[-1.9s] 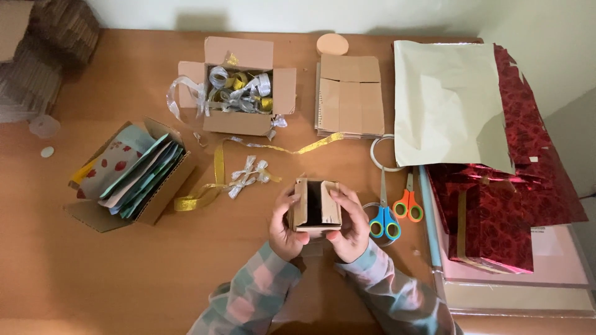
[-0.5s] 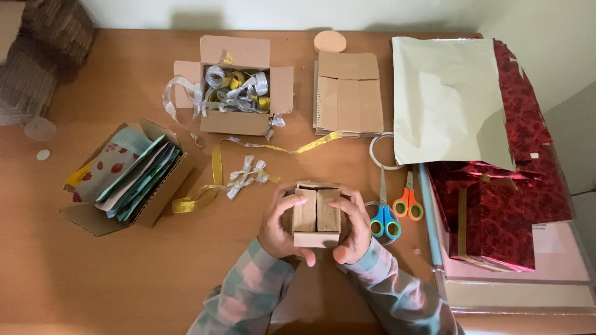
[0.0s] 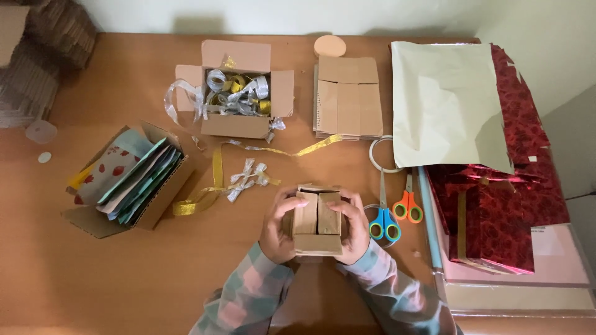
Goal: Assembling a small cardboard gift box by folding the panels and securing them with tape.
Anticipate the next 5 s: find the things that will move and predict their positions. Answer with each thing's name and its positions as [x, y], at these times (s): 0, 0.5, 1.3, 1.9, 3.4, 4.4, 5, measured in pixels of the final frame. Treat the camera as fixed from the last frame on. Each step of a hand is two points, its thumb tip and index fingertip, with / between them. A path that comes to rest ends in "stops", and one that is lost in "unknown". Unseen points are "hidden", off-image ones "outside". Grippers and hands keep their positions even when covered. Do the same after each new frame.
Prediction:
left hand: [317, 252]/[305, 203] [293, 222]/[305, 203] [289, 221]/[289, 185] [286, 200]/[284, 191] [305, 224]/[304, 199] [300, 227]/[301, 199] [297, 243]/[301, 200]
right hand: [312, 243]/[330, 207] [325, 255]/[331, 213] [311, 253]/[353, 197] [312, 245]/[340, 207] [335, 243]/[326, 222] [317, 242]/[329, 223] [315, 241]/[329, 223]

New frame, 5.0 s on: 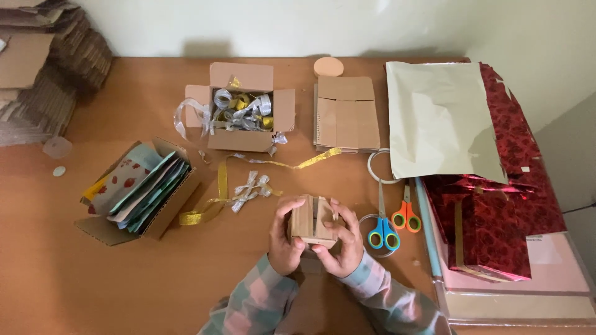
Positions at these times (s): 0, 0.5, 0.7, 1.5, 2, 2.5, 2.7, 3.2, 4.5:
white tape roll: [377, 235] [377, 235] [377, 235] [377, 235] [377, 235] [377, 235] [377, 235] [375, 236] [367, 227]
left hand: [299, 243]/[303, 204] [300, 250]/[302, 202] [302, 252]/[301, 202] [327, 281]/[276, 254] [373, 278]/[370, 244] [380, 262]/[375, 213] [384, 258]/[376, 211] [386, 256]/[370, 215] [369, 239]/[362, 222]
right hand: [316, 245]/[329, 227] [321, 245]/[329, 225] [320, 246]/[329, 223] [325, 282]/[364, 219] [372, 259]/[382, 243] [381, 245]/[393, 230] [385, 244]/[395, 229] [405, 238]/[415, 225] [393, 235]/[391, 227]

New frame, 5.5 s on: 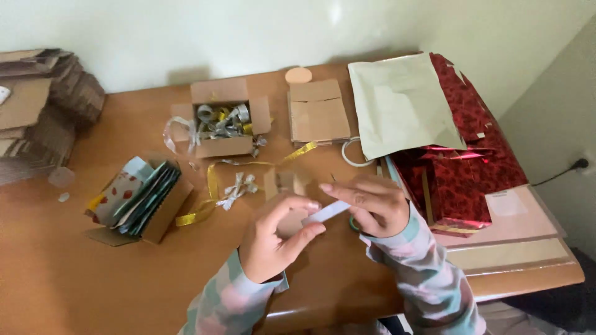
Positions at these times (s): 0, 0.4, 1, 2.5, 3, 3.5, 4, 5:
white tape roll: [325, 212] [296, 212] [297, 199] [301, 211] [299, 214] [300, 213] [301, 222] [298, 212]
left hand: [321, 225]/[313, 210] [299, 225]/[277, 200] [298, 210]/[277, 183] [303, 210]/[298, 190] [301, 209]/[297, 195] [289, 208]/[256, 195] [290, 212]/[260, 203] [296, 216]/[283, 209]
right hand: [350, 200]/[327, 189] [318, 207]/[310, 204] [316, 192]/[304, 192] [311, 204]/[310, 203] [311, 203]/[300, 201] [309, 205]/[307, 200] [307, 210]/[319, 212] [299, 204]/[303, 191]

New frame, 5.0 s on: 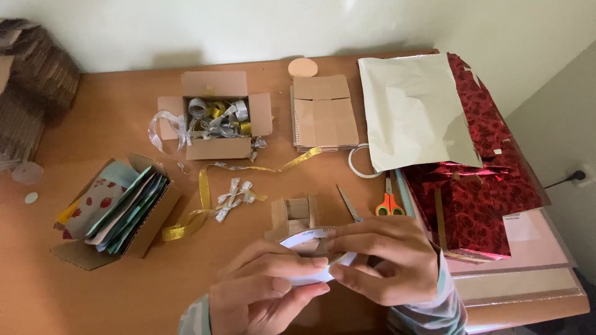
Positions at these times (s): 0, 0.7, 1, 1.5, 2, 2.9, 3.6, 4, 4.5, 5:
white tape roll: [316, 256] [320, 264] [322, 264] [315, 277] [344, 298] [323, 277] [318, 295] [316, 298] [315, 294] [314, 292]
left hand: [325, 285]/[311, 281] [334, 288]/[301, 283] [336, 284]/[315, 283] [341, 320]/[314, 280] outside/[349, 257] [331, 288]/[319, 278] [326, 299]/[321, 310] [320, 311]/[295, 296] [315, 302]/[312, 313] [320, 296]/[302, 290]
right hand: [327, 267]/[333, 251] [346, 268]/[341, 270] [345, 265]/[343, 269] [345, 254]/[332, 242] [358, 286]/[362, 283] [349, 287]/[358, 280] [341, 308]/[347, 304] [348, 321]/[341, 311] [347, 319]/[341, 311] [344, 314]/[337, 307]

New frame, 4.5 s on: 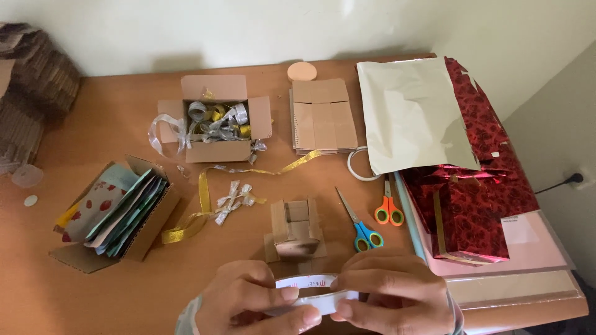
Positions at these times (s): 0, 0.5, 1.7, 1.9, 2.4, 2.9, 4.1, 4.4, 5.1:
white tape roll: [312, 294] [312, 292] [310, 288] [310, 285] [309, 285] [309, 282] [312, 281] [310, 277] [309, 276]
left hand: [313, 303]/[309, 313] [317, 296]/[299, 291] [317, 291]/[300, 293] [316, 292]/[304, 298] [315, 295]/[285, 289] [319, 292]/[288, 288] [320, 290]/[289, 289] [318, 290]/[288, 283] [314, 288]/[289, 278]
right hand: [344, 319]/[338, 311] [341, 314]/[334, 306] [337, 301]/[330, 292] [348, 296]/[334, 292] [332, 296]/[334, 287] [326, 291]/[330, 285] [329, 287]/[338, 283] [327, 283]/[331, 276] [329, 276]/[330, 278]

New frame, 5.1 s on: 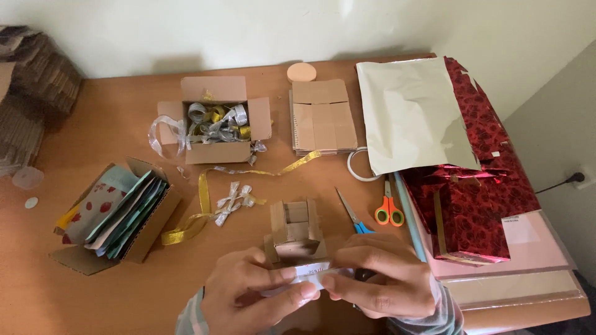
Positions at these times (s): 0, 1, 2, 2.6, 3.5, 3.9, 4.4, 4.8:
left hand: [314, 290]/[288, 280] [309, 290]/[286, 278] [309, 291]/[286, 277] [309, 285]/[283, 276] [309, 288]/[296, 286] [311, 283]/[293, 301] [310, 284]/[290, 287] [312, 284]/[308, 292]
right hand: [328, 278]/[329, 280] [330, 279]/[328, 278] [334, 279]/[336, 285] [341, 280]/[330, 275] [337, 279]/[334, 276] [342, 277]/[332, 278] [332, 275]/[332, 272] [326, 282]/[332, 270]

